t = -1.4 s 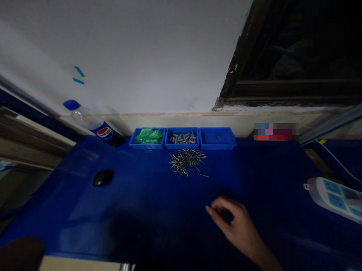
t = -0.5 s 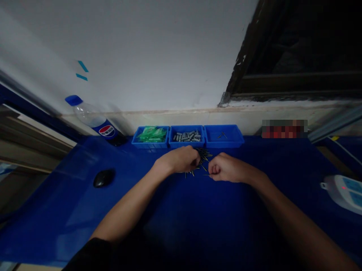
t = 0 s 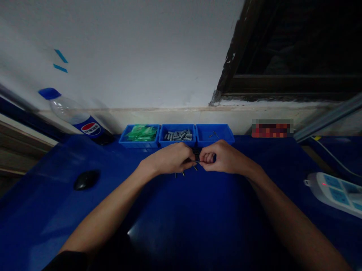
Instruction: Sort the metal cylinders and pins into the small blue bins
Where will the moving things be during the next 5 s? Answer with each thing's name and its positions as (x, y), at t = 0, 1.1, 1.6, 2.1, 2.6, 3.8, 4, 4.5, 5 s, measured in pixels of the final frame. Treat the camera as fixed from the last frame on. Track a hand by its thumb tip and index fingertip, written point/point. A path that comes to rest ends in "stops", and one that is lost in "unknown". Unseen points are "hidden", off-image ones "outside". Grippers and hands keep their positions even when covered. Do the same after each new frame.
left hand: (193, 165)/(190, 170) (192, 166)/(194, 171) (199, 161)/(197, 165) (197, 154)/(196, 157) (196, 155)/(195, 154) (184, 153)/(186, 157) (188, 147)/(191, 150) (188, 149)/(191, 152) (183, 154)/(187, 156)
right hand: (203, 165)/(203, 168) (208, 154)/(203, 151) (210, 160)/(204, 156) (202, 161)/(201, 158) (203, 155)/(201, 153) (209, 145)/(207, 144) (207, 149)/(205, 147) (201, 154)/(199, 150) (211, 139)/(209, 136)

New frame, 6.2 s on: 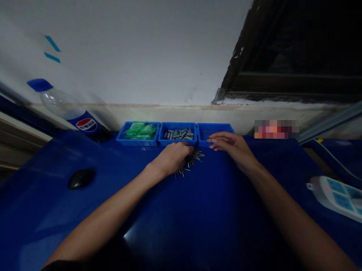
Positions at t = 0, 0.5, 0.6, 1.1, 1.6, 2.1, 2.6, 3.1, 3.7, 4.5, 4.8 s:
thin metal pin: hidden (198, 150) (200, 150) (201, 148) (211, 134) hidden hidden hidden hidden hidden hidden
thin metal pin: hidden hidden hidden hidden hidden hidden hidden (197, 149) (207, 133) hidden hidden
left hand: (182, 155)/(188, 158) (195, 150)/(195, 151) (198, 150)/(195, 150) (201, 150)/(196, 149) (184, 151)/(187, 153) (182, 154)/(188, 152) (185, 153)/(193, 150) (190, 151)/(193, 150) (182, 153)/(186, 150) (184, 149)/(193, 145) (190, 149)/(196, 144)
right hand: (212, 140)/(210, 139) (207, 148)/(205, 144) (206, 150)/(204, 145) (207, 149)/(205, 145) (217, 133)/(216, 133) (214, 134)/(214, 133) (208, 142)/(207, 141) (205, 150)/(203, 146) (213, 138)/(212, 135) (210, 141)/(209, 138) (204, 149)/(201, 144)

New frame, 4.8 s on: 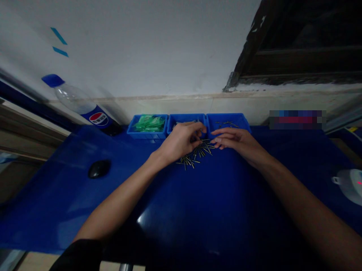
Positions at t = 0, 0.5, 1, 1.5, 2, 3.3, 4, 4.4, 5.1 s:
left hand: (199, 141)/(205, 135) (201, 142)/(207, 139) (193, 145)/(198, 144) (192, 143)/(199, 143) (200, 139)/(207, 136) (190, 143)/(194, 144) (190, 142)/(199, 141) (202, 139)/(205, 135) (205, 142)/(208, 137)
right hand: (215, 140)/(211, 135) (213, 142)/(211, 138) (228, 124)/(227, 122) (224, 128)/(223, 127) (214, 140)/(212, 135) (229, 124)/(228, 122) (225, 128)/(224, 127) (218, 134)/(216, 131) (216, 139)/(213, 137)

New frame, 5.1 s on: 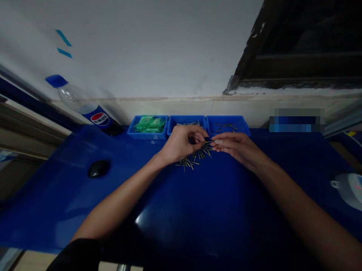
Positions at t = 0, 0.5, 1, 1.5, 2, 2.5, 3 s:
left hand: (204, 144)/(208, 139) (187, 146)/(193, 143) (187, 147)/(197, 145) (199, 139)/(201, 137) (205, 141)/(201, 138) (207, 140)/(201, 138) (205, 146)/(206, 143)
right hand: (215, 141)/(213, 139) (225, 129)/(223, 127) (223, 130)/(222, 130) (216, 138)/(213, 137) (209, 150)/(206, 144) (211, 147)/(208, 143) (214, 141)/(212, 142)

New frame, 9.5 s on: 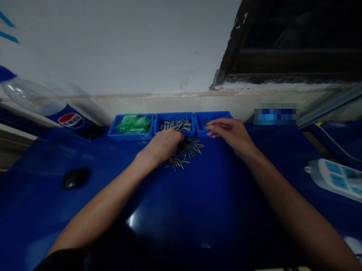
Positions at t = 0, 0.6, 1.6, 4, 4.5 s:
left hand: (175, 143)/(178, 146) (174, 143)/(184, 142) (193, 138)/(188, 139) unknown
right hand: (208, 127)/(207, 126) (202, 134)/(202, 134) (199, 139)/(197, 134) unknown

